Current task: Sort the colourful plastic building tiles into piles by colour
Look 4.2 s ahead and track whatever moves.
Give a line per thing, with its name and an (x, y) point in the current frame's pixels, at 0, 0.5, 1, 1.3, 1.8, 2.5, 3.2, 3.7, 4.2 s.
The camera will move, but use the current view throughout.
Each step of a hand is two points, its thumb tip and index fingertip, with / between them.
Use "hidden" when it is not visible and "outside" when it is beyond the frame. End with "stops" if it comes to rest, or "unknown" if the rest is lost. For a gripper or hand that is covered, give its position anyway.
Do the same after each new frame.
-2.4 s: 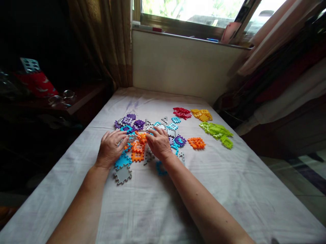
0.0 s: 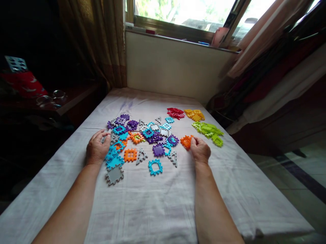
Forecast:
orange square frame tile: (130, 155) (130, 155) (130, 155) (130, 155) (144, 144) (185, 140) hidden hidden hidden
grey solid square tile: (115, 176) (115, 176) (111, 167) (118, 150) hidden hidden hidden hidden hidden
left hand: (108, 136)/(109, 135) (107, 136)/(109, 135) (103, 135)/(106, 134) (105, 133)/(107, 132) (123, 143)/(123, 138) (104, 140)/(109, 136) (116, 144)/(120, 141) (120, 146)/(116, 141) (108, 142)/(110, 138)
right hand: (193, 139)/(191, 139) (171, 139)/(168, 140) (111, 170)/(112, 160) (128, 148)/(130, 145) (143, 149)/(147, 141) (185, 137)/(191, 134) (134, 143)/(137, 138) (135, 143)/(138, 142) (140, 140)/(143, 136)

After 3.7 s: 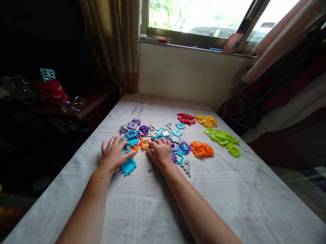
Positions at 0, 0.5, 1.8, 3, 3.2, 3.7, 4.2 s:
orange open tile: (145, 144) (153, 142) hidden hidden hidden hidden hidden
orange square window tile: (132, 150) (132, 150) (146, 150) (199, 145) hidden hidden hidden
small orange frame tile: hidden (139, 141) (139, 141) (139, 141) (139, 141) (137, 141) (165, 135)
left hand: (132, 151)/(128, 145) (121, 146)/(123, 142) (144, 157)/(140, 148) (131, 148)/(130, 142) (130, 148)/(128, 142) (127, 147)/(128, 143) (127, 147)/(128, 143)
right hand: (147, 148)/(149, 147) (152, 146)/(155, 141) (170, 150)/(167, 148) (208, 138)/(207, 139) (191, 134)/(189, 133) (137, 146)/(141, 141) (164, 139)/(168, 137)

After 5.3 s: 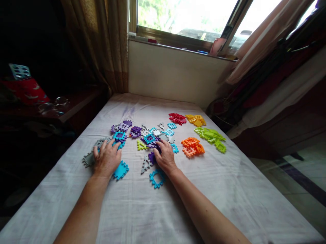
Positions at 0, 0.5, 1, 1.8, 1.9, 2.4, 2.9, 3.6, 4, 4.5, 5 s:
orange triangle tile: hidden hidden (133, 132) (177, 131) (183, 134) hidden hidden hidden hidden hidden hidden
pile of orange tiles: (193, 147) (193, 147) (193, 147) (193, 147) (193, 147) (193, 147) (193, 147) (193, 147) (189, 143) (181, 132) (180, 132)
left hand: (118, 150)/(119, 144) (117, 149)/(119, 143) (117, 149)/(119, 143) (118, 149)/(119, 142) (118, 148)/(120, 142) (118, 148)/(120, 142) (113, 145)/(109, 140) (118, 145)/(116, 140) (119, 145)/(117, 140) (119, 146)/(117, 141) (121, 146)/(119, 141)
right hand: (155, 149)/(155, 143) (133, 139)/(131, 132) (134, 134)/(134, 131) (176, 133)/(178, 133) (183, 137)/(184, 137) (179, 135)/(180, 133) (158, 128)/(160, 126) (154, 146)/(155, 138) (184, 152)/(189, 141) (177, 135)/(182, 130) (176, 134)/(179, 129)

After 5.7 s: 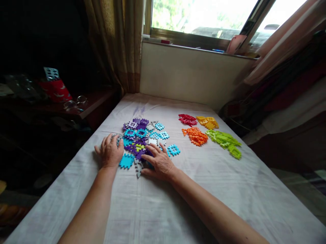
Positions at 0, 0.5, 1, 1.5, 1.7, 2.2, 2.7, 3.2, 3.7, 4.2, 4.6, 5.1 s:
small blue lattice tile: (174, 150) (174, 150) (174, 150) (174, 150) (174, 150) (174, 150) (174, 150) (188, 148) (196, 147) stops
blue square frame tile: (164, 154) (164, 154) (164, 154) (164, 154) (164, 154) (164, 154) (164, 154) (164, 154) (164, 154) (168, 156) (192, 153) (190, 152)
left hand: (120, 140)/(119, 136) (129, 139)/(129, 134) (135, 118)/(131, 116) (148, 126)/(146, 127) (157, 119)/(154, 116) (160, 130)/(160, 130) (144, 152)/(146, 147) (124, 144)/(125, 141) (127, 144)/(128, 140) (130, 146)/(132, 142) stops
right hand: (141, 173)/(140, 157) (174, 140)/(173, 135) (174, 139)/(173, 135) (176, 139)/(173, 134) (177, 139)/(174, 134) (176, 139)/(173, 134) (178, 148)/(176, 142) (180, 154)/(181, 146) (179, 154)/(178, 151) (171, 154)/(171, 153) (196, 149)/(194, 148) (186, 154)/(184, 149)

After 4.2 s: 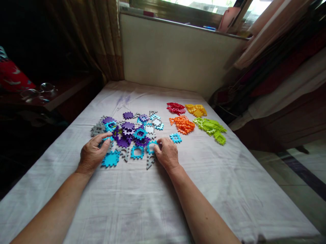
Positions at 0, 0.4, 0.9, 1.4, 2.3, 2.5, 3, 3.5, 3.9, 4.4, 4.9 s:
blue solid square tile: (111, 159) (111, 159) (111, 159) (111, 159) (111, 159) (111, 159) (111, 159) (110, 160) (130, 147) (183, 142) (178, 147)
blue arch-window square tile: (137, 152) (137, 152) (137, 152) (137, 152) (171, 139) (174, 138) hidden hidden hidden hidden hidden
blue square frame tile: (152, 147) (177, 142) (175, 142) (181, 146) (181, 146) (181, 146) (181, 146) (181, 146) (181, 146) hidden hidden
left hand: (108, 140)/(111, 135) (108, 140)/(110, 135) (108, 140)/(111, 135) (107, 139)/(110, 134) (108, 139)/(110, 135) (107, 139)/(109, 134) (101, 137)/(105, 131) (112, 149)/(110, 139) (99, 142)/(97, 135) (108, 150)/(105, 138) (109, 151)/(107, 141)
right hand: (156, 145)/(156, 144) (181, 138)/(180, 137) (171, 144)/(170, 138) (155, 149)/(152, 147) (171, 139)/(170, 138) (175, 139)/(174, 138) (157, 145)/(155, 145) (111, 167)/(113, 164) (138, 149)/(135, 148) (192, 138)/(188, 139) (184, 141)/(181, 142)

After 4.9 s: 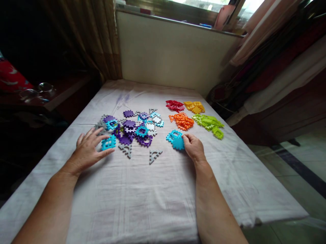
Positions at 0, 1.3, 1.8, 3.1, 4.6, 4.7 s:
blue four-pane square tile: (108, 142) hidden (189, 141) hidden (192, 141) hidden
blue open square tile: hidden (109, 140) (109, 141) (172, 136) hidden hidden
blue round-hole tile: (142, 131) (142, 131) (142, 131) (142, 131) (168, 128) (183, 130)
left hand: (111, 148)/(109, 139) (107, 143)/(105, 142) (106, 145)/(107, 145) (135, 152)/(137, 146) (129, 150)/(130, 150) (129, 150)/(130, 150)

